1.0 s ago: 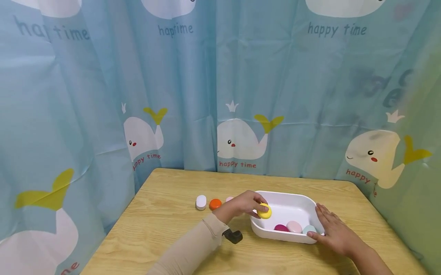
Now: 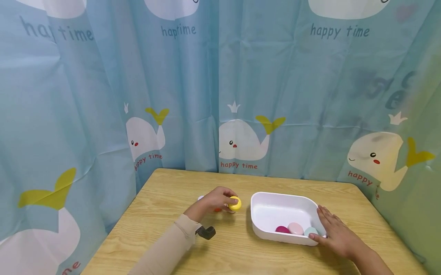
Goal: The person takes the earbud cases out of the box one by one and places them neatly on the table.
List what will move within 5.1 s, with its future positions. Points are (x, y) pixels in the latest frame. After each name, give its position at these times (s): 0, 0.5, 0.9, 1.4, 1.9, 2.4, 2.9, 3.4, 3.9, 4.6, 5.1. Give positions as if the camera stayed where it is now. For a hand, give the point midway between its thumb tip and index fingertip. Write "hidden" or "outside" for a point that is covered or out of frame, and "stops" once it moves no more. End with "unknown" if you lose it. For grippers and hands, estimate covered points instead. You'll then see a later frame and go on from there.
round yellow earbud case: (234, 203) (220, 201) (211, 198) (201, 197) (195, 195) (191, 198) (188, 202) stops
left hand: (238, 201) (223, 199) (213, 196) (203, 195) (197, 192) (192, 196) (190, 200) (190, 201) (188, 201) (204, 190) (225, 193)

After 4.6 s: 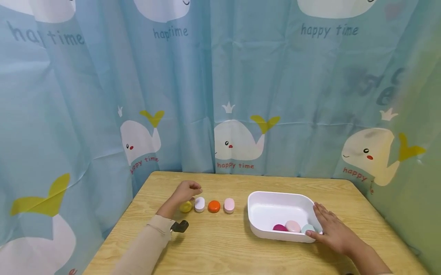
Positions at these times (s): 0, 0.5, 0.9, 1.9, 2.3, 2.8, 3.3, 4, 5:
left hand: (201, 191) (222, 193) (231, 194) (260, 205) (267, 208) (275, 218) (281, 227) (286, 231) (284, 221)

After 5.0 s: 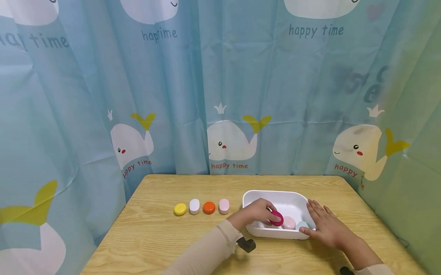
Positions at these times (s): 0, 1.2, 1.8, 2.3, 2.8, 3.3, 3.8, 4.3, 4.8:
round magenta earbud case: (276, 218) (256, 211) (240, 215) (227, 220) (222, 228) (224, 232) (224, 232) (225, 232) (223, 229)
left hand: (279, 219) (257, 211) (242, 215) (229, 220) (224, 228) (226, 232) (226, 231) (226, 229) (235, 213)

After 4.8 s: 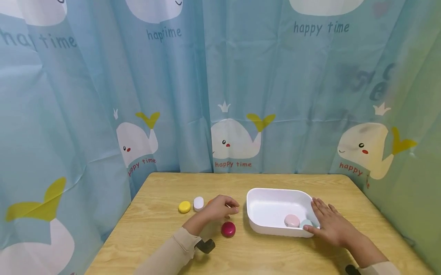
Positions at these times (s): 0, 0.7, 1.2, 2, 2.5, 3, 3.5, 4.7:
round pale pink earbud case: (291, 221) (291, 221) (291, 221) (291, 221) (291, 221) (291, 221) (294, 221) (283, 214)
left hand: (239, 211) (261, 203) (276, 206) (287, 210) (291, 215) (293, 219) (294, 223) (284, 216)

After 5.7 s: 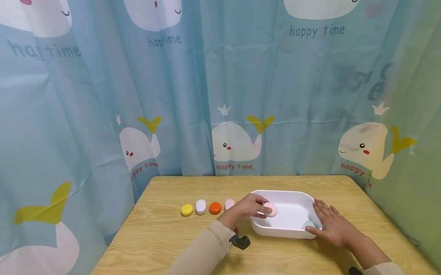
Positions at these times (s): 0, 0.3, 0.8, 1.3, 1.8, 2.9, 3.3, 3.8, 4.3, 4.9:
round pale pink earbud case: (269, 209) (264, 208) (248, 210) (234, 212) (222, 218) (211, 228) (212, 229) stops
left hand: (272, 210) (266, 209) (251, 210) (236, 212) (223, 218) (212, 228) (213, 228) (215, 229) (214, 230) (217, 210)

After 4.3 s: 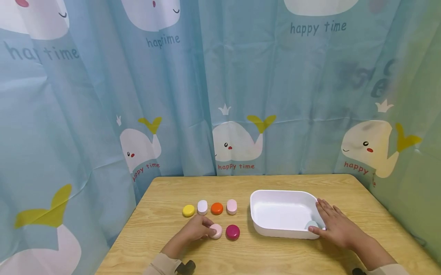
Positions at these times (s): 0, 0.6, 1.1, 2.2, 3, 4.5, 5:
left hand: (216, 231) (218, 211) (238, 202) (278, 208) (298, 218) unknown

